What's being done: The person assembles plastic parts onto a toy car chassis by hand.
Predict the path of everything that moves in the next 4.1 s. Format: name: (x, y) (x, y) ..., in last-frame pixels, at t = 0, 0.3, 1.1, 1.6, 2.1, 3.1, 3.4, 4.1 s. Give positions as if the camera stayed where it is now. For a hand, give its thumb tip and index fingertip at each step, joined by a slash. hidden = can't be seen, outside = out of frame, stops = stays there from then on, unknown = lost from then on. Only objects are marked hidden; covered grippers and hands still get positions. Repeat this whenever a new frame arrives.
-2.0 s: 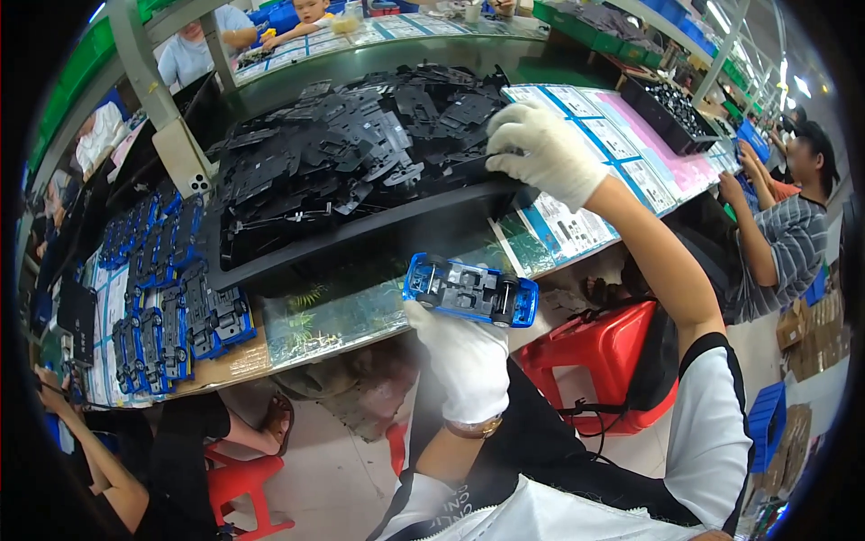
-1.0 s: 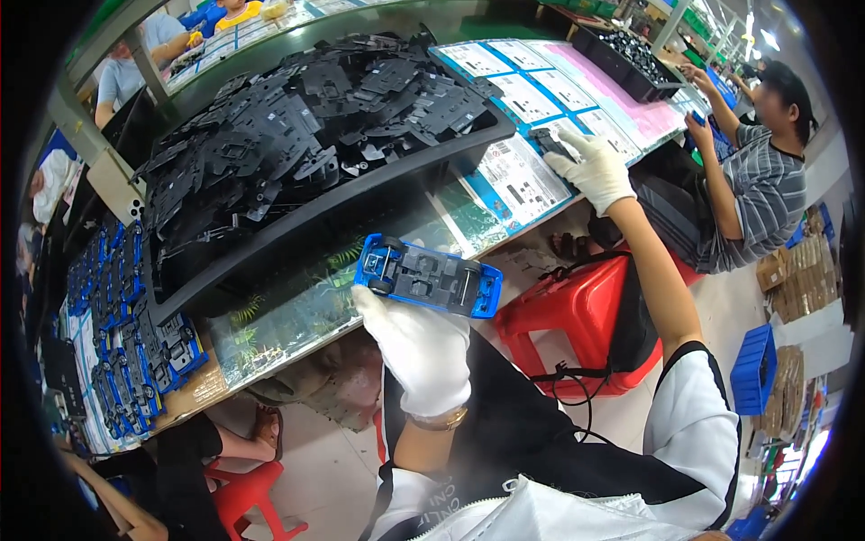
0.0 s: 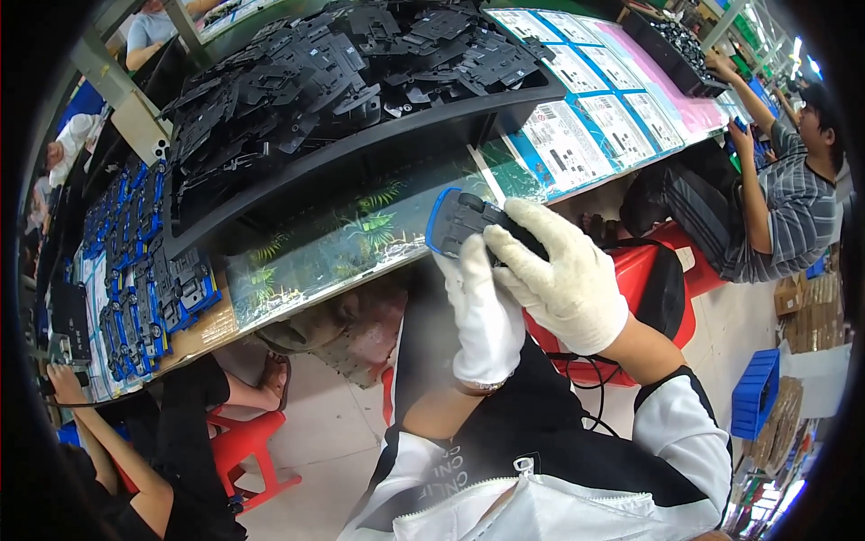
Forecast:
blue toy car: (480, 233) (473, 235) (452, 237) (466, 232) (464, 228) (506, 234) (504, 238) (337, 321)
black plastic base plate: (489, 229) (475, 236) (454, 238) (467, 233) (462, 229) (506, 236) (504, 239) (336, 326)
left hand: (445, 243)/(466, 204) (450, 227)/(442, 202) (422, 233)/(418, 212) (438, 229)/(419, 213) (418, 208)/(435, 185) (481, 222)/(473, 203) (493, 229)/(461, 205) (336, 333)/(314, 311)
right hand: (507, 271)/(498, 228) (538, 247)/(537, 198) (497, 270)/(500, 218) (504, 272)/(507, 216) (518, 259)/(496, 217) (550, 276)/(543, 223) (558, 276)/(547, 224) (467, 346)/(451, 294)

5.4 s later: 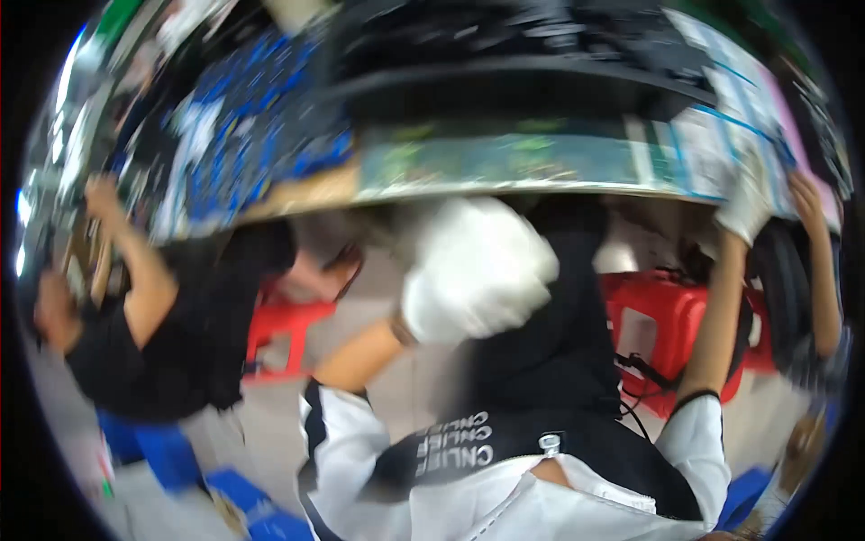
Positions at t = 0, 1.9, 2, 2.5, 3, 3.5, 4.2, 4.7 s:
blue toy car: hidden (590, 163) (579, 159) (567, 158) (575, 163) (572, 163) (560, 160) (568, 171)
black plastic base plate: hidden hidden (661, 55) (619, 238) (599, 269) (599, 172) (563, 161) (569, 173)
left hand: (501, 272)/(502, 245) (507, 146)/(565, 128) (503, 145)/(563, 128) (490, 150)/(557, 133) (495, 154)/(568, 134) (496, 167)/(551, 128) (534, 143)/(549, 127) (564, 154)/(559, 132)
right hand: (744, 163)/(745, 149) (668, 76)/(648, 34) (676, 79)/(657, 35) (630, 260)/(629, 205) (600, 304)/(604, 236) (597, 212)/(613, 150) (614, 191)/(619, 147) (618, 194)/(609, 162)

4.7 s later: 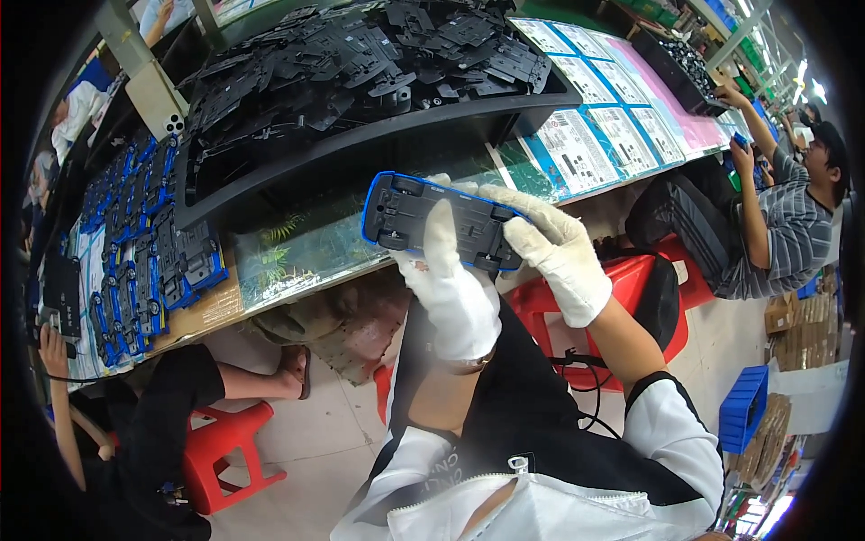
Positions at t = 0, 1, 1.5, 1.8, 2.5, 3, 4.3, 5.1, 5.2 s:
blue toy car: (446, 223) (468, 224) (479, 222) (483, 221) (471, 232) (471, 221) (84, 240) hidden hidden
black plastic base plate: (447, 225) (468, 226) (479, 224) (483, 223) (470, 235) (471, 222) (83, 237) hidden hidden
left hand: (436, 209)/(427, 185) (453, 202)/(455, 186) (460, 199)/(469, 188) (467, 201)/(473, 185) (459, 212)/(459, 193) (453, 199)/(456, 185) (82, 235)/(75, 244) (63, 337)/(65, 341) (85, 361)/(92, 364)
right hand: (503, 229)/(487, 196) (515, 238)/(508, 199) (525, 238)/(519, 202) (547, 229)/(533, 199) (533, 233)/(517, 209) (521, 246)/(519, 203) (547, 179)/(544, 169) (536, 179)/(534, 168) (537, 179)/(534, 167)

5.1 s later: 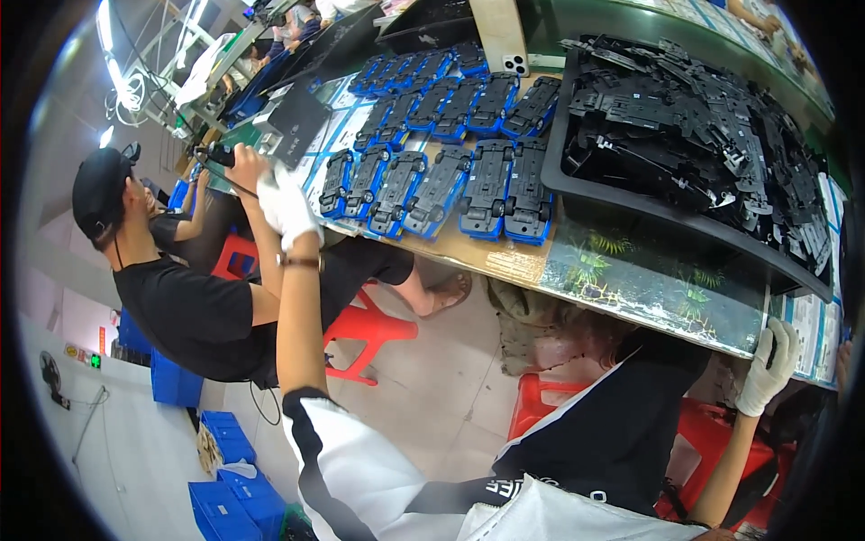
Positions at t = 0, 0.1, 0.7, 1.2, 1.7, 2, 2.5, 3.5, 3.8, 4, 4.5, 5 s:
row of blue toy cars: (422, 191) (422, 191) (422, 191) (422, 191) (426, 189) (401, 189) (378, 187) (358, 181) (348, 182) (345, 176) (373, 157) (360, 168)
blue toy car: (530, 191) (530, 191) (530, 191) (530, 191) (515, 183) (483, 186) (452, 180) (421, 176) (409, 174) (404, 169) (432, 158) (418, 168)
black plastic base plate: (530, 188) (530, 188) (530, 188) (530, 188) (513, 178) (480, 181) (450, 175) (419, 172) (407, 169) (402, 165) stops
left hand: (277, 163)/(274, 167) (289, 196)/(292, 201) (328, 169)/(325, 166) (500, 201)/(491, 176) (523, 214)/(518, 170) (494, 214)/(490, 170) (458, 206)/(457, 167) (427, 203)/(397, 170) (413, 197)/(386, 167) (405, 194)/(380, 165) (424, 189)/(398, 154) (389, 169)/(377, 158)
right hand: (770, 332)/(774, 322) (770, 332)/(775, 322) (770, 335)/(775, 324) (773, 336)/(777, 324) (770, 332)/(773, 318) (770, 331)/(772, 317) (770, 331)/(772, 317) (771, 331)/(773, 316) (771, 331)/(772, 315) (770, 331)/(772, 316) (772, 344)/(778, 329) (766, 351)/(774, 335)

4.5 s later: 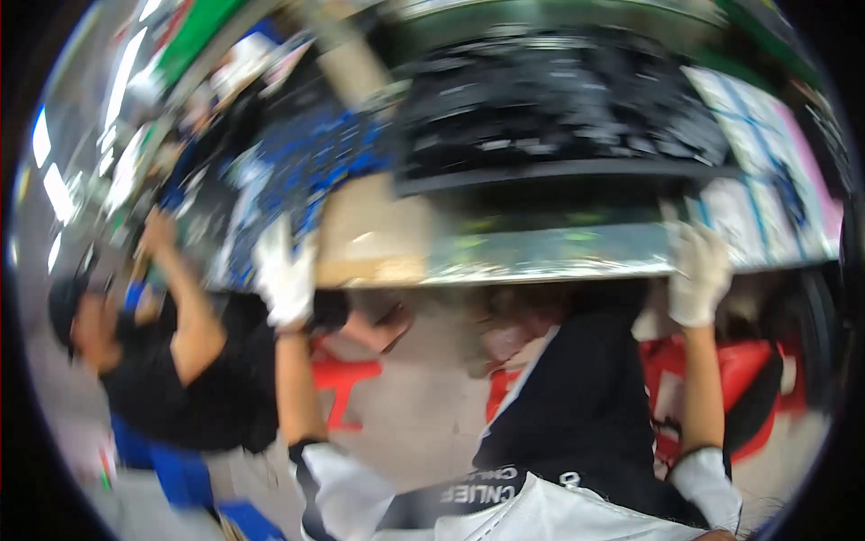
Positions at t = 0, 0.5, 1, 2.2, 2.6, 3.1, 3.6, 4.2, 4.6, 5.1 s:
row of blue toy cars: (270, 227) (263, 238) (252, 250) stops
blue toy car: (311, 214) (300, 225) (288, 235) (473, 322) (527, 359) (526, 358) (547, 375) (542, 376) stops
black plastic base plate: (290, 229) (287, 231) (285, 233) (472, 323) (526, 362) (526, 361) (547, 377) (541, 378) stops
left hand: (313, 241)/(285, 219) (279, 234)/(269, 228) (304, 252)/(276, 240) (514, 356)/(457, 335) (519, 353)/(517, 324) (512, 347)/(515, 325) (539, 364)/(526, 336) (531, 366)/(527, 342) (524, 362)/(524, 342) (523, 359)/(523, 341)
right hand: (690, 246)/(690, 230) (684, 256)/(685, 237) (676, 244)/(674, 228) (480, 332)/(472, 309) (543, 373)/(535, 336) (566, 379)/(557, 345) (579, 389)/(569, 350) (577, 384)/(573, 351) (590, 371)/(568, 354) (581, 379)/(571, 357)

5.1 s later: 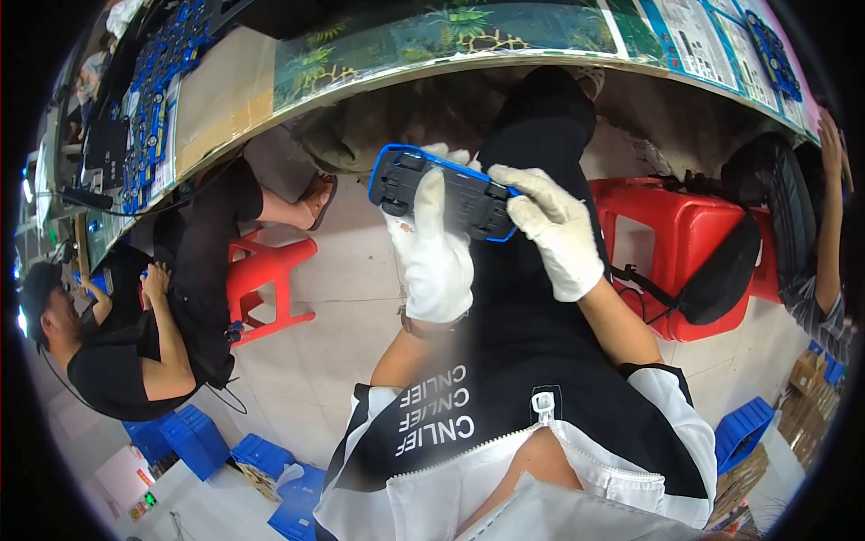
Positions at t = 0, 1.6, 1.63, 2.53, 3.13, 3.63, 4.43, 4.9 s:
blue toy car: (445, 193) (497, 189) (495, 188) (484, 192) (484, 194) (479, 191) (470, 195) (422, 195)
black plastic base plate: (445, 196) (594, 159) (600, 156) (559, 154) (484, 195) (480, 193) (470, 197) (418, 199)
left hand: (419, 176)/(422, 155) (404, 172)/(463, 139) (403, 171)/(461, 139) (387, 176)/(455, 141) (381, 196)/(460, 147) (456, 178)/(450, 148) (439, 168)/(440, 152) (411, 197)/(402, 168)
right hand: (511, 204)/(494, 175) (603, 195)/(586, 146) (613, 193)/(595, 144) (565, 205)/(577, 164) (493, 238)/(503, 191) (488, 233)/(494, 193) (506, 223)/(508, 175) (495, 231)/(492, 184)

